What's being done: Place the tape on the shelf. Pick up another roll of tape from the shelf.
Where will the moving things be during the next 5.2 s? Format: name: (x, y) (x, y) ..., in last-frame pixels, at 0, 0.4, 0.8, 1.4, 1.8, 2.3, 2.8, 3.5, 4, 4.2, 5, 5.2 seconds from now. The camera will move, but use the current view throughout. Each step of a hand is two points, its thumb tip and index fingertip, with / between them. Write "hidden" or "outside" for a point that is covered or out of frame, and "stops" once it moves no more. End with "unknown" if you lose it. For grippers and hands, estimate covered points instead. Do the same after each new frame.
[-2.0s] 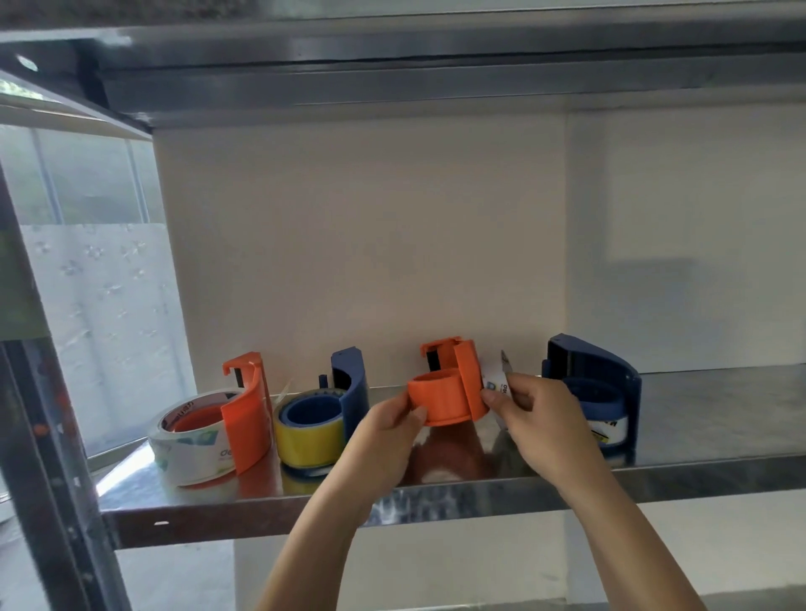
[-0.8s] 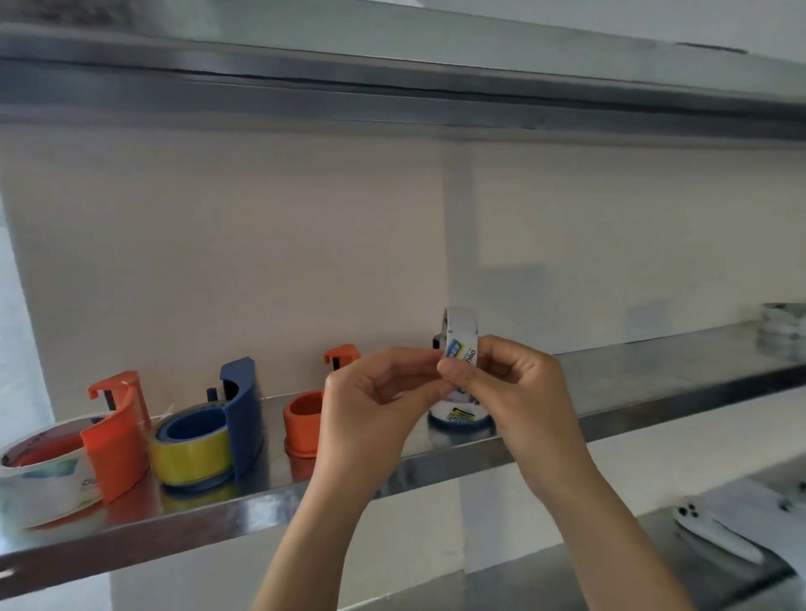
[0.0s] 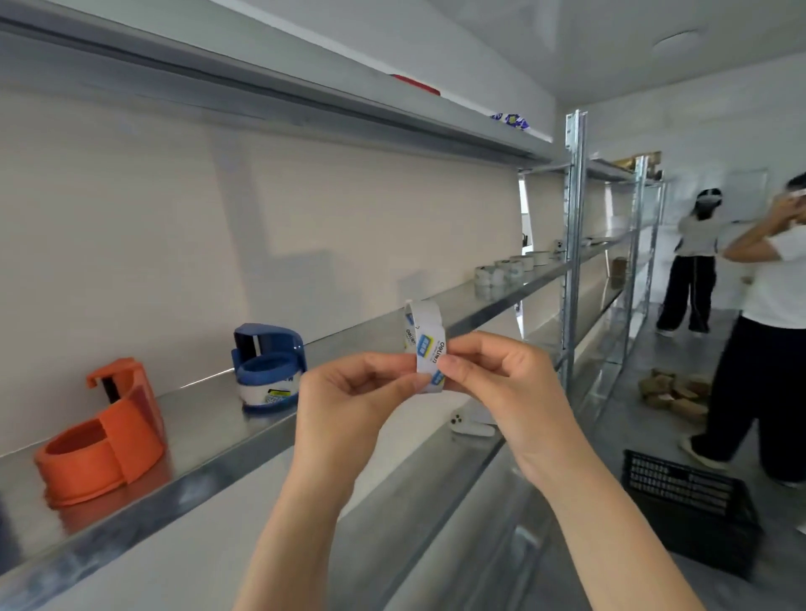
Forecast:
narrow tape roll with small blue and yellow logos: (426, 345) (525, 332) (613, 304) (683, 247) (659, 216) (608, 213) (564, 220) (540, 229) (526, 231) (525, 231) (520, 258) (517, 267)
wide clear tape roll: hidden hidden hidden hidden hidden hidden (512, 268) (512, 268) (510, 267) (510, 267) (541, 225) (543, 227)
left hand: (427, 380)/(425, 365) (521, 364)/(518, 347) (606, 326)/(597, 315) (669, 262)/(662, 251) (647, 227)/(646, 218) (599, 222)/(598, 214) (554, 228)/(552, 222) (531, 238)/(528, 233) (519, 242)/(516, 235) (518, 241)/(515, 236) (512, 265)/(514, 263) (510, 268)/(512, 270)
right hand: (437, 360)/(430, 352) (532, 344)/(527, 336) (619, 312)/(616, 304) (681, 252)/(674, 248) (657, 220)/(650, 219) (606, 216)/(603, 215) (560, 222)/(557, 221) (535, 232)/(534, 231) (511, 270)/(506, 266) (511, 269)/(509, 267) (544, 228)/(548, 227) (545, 229)/(550, 228)

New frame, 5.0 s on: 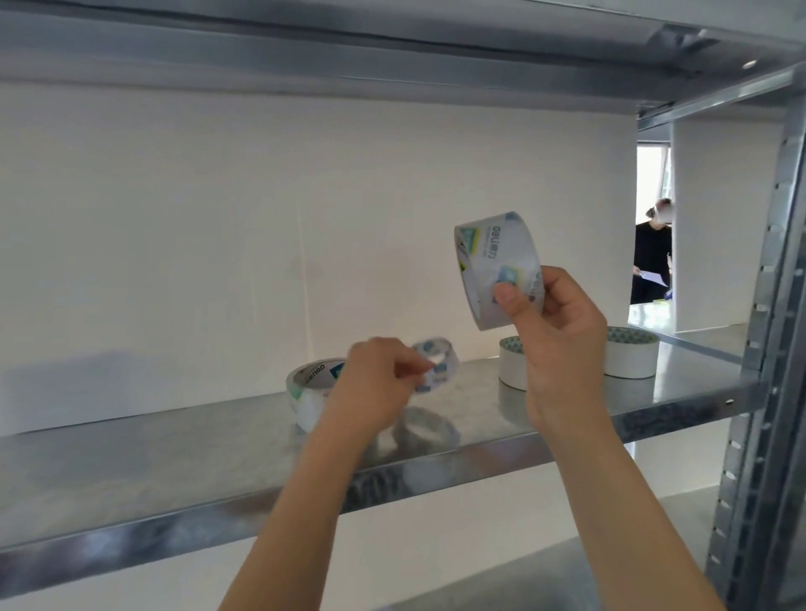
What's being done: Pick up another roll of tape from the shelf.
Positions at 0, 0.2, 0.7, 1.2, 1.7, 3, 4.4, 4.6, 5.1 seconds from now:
narrow tape roll with small blue and yellow logos: (432, 364) (432, 386) (414, 388) (414, 388) hidden hidden hidden hidden hidden
wide clear tape roll: (499, 270) (508, 277) (485, 284) (380, 300) outside hidden hidden hidden hidden
left hand: (416, 375)/(429, 370) (416, 383)/(436, 384) (465, 312)/(455, 275) (347, 318)/(349, 291) outside unknown
right hand: (495, 284)/(506, 281) (504, 289)/(516, 286) (482, 298)/(491, 294) (392, 319)/(378, 305) outside unknown

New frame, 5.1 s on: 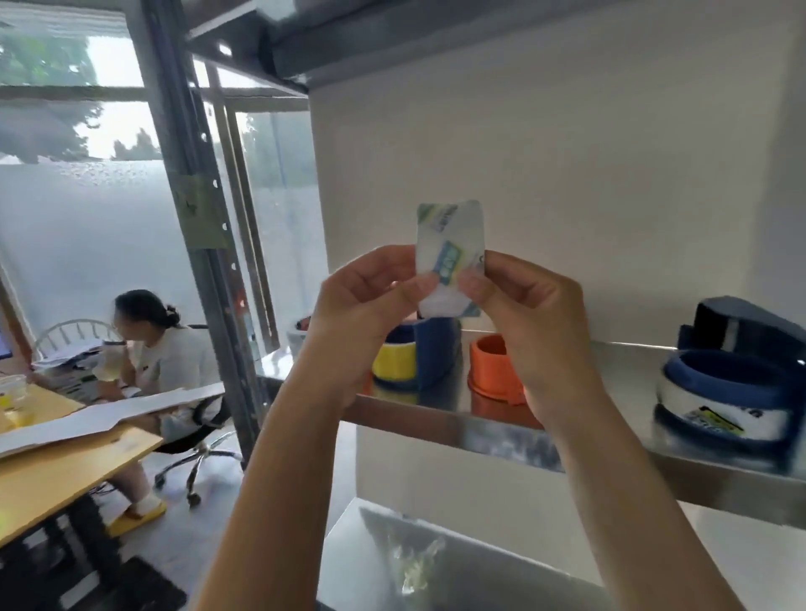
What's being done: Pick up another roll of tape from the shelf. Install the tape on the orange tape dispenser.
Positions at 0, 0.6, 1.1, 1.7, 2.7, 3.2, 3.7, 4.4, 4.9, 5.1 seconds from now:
orange tape dispenser: (496, 368) (496, 368) (516, 359) (501, 250) (515, 219) (521, 218) (501, 225) (516, 249) (508, 252) (511, 243)
wide clear tape roll: (450, 259) (514, 256) (545, 254) (563, 255) (532, 258) (532, 268) (506, 265) (514, 285) stops
left hand: (435, 276)/(432, 257) (490, 276)/(500, 256) (509, 383)/(498, 311) (539, 308)/(501, 219) (579, 295)/(591, 252) (588, 339)/(585, 287) (565, 305)/(567, 271) (563, 306)/(561, 286) (551, 313)/(543, 307) (548, 316)/(545, 294)
right hand: (457, 267)/(455, 247) (518, 272)/(512, 242) (558, 268)/(550, 240) (582, 266)/(570, 246) (544, 291)/(559, 283) (556, 276)/(549, 270) (540, 318)/(525, 274) (540, 258)/(539, 264) (545, 183)/(546, 189) (584, 66)/(582, 67)

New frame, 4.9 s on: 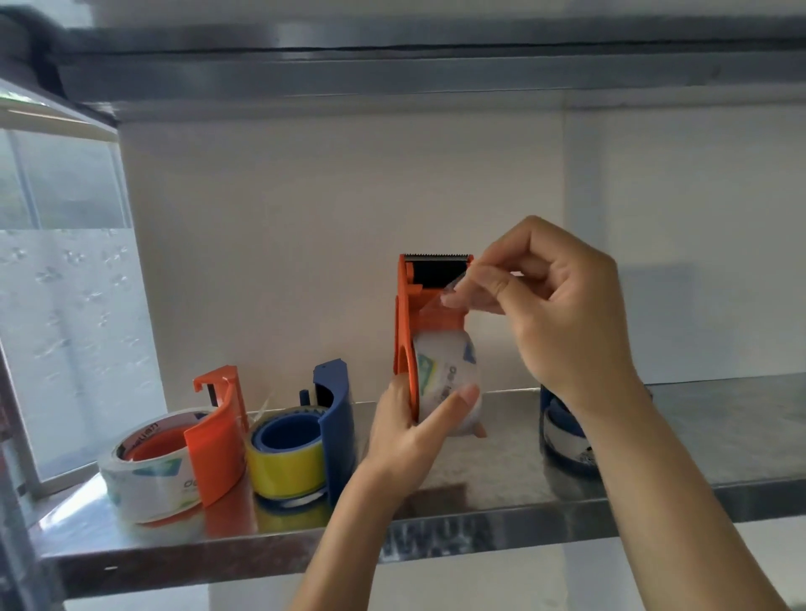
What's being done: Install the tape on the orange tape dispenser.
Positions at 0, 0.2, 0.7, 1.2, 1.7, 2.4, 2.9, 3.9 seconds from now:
orange tape dispenser: (435, 334) (441, 327) (439, 326) (436, 330) (439, 342) (440, 305) (450, 290) (465, 324)
wide clear tape roll: (447, 378) (456, 375) (454, 367) (450, 376) (422, 395) (400, 360) (425, 344) (444, 366)
left hand: (483, 393)/(468, 385) (493, 401)/(468, 372) (499, 383)/(457, 360) (483, 392)/(471, 376) (460, 406)/(466, 400) (355, 332)/(388, 373) (372, 306)/(427, 316) (387, 358)/(402, 323)
right hand: (469, 268)/(472, 275) (509, 172)/(511, 173) (510, 148)/(512, 152) (508, 148)/(509, 148) (484, 190)/(485, 189) (461, 264)/(438, 268) (493, 287)/(480, 246) (514, 335)/(485, 287)

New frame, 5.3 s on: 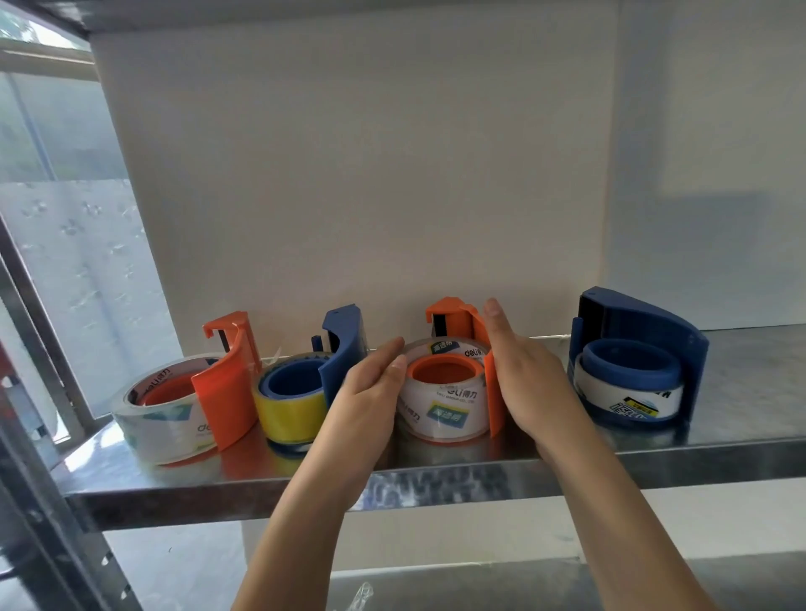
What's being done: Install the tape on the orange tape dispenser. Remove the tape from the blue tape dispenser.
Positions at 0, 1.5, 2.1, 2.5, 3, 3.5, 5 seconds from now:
orange tape dispenser: (458, 368) (474, 372) stops
blue tape dispenser: (636, 357) (647, 357) (683, 295) (639, 282) (659, 273) (600, 258) (603, 359)
narrow white tape roll with a blue oval label: (627, 397) (635, 402) (664, 345) (664, 333) (681, 320) (759, 300) (750, 305)
left hand: (401, 357)/(407, 334) (599, 361)/(624, 351) (690, 340)/(668, 335) (644, 328)/(669, 303) (690, 371)/(684, 341) (647, 332)/(632, 310) (603, 324)/(614, 308)
right hand: (487, 298)/(498, 372) (664, 336)/(670, 292) (710, 321)/(719, 277) (681, 317)/(689, 281) (659, 347)/(670, 329) (717, 314)/(732, 320) (715, 314)/(708, 316)

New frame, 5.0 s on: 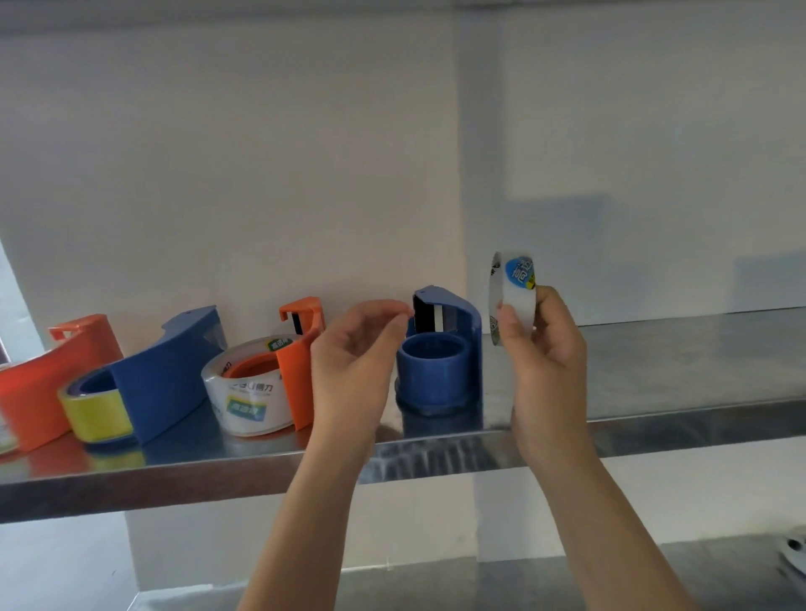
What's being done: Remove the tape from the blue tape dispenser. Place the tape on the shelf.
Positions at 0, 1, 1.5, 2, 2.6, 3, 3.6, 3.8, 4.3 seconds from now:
narrow white tape roll with a blue oval label: (514, 296) (666, 321) outside outside hidden hidden outside outside outside
left hand: (401, 318)/(408, 302) (618, 365)/(641, 337) outside unknown
right hand: (497, 307)/(496, 309) (636, 377)/(618, 356) outside outside unknown

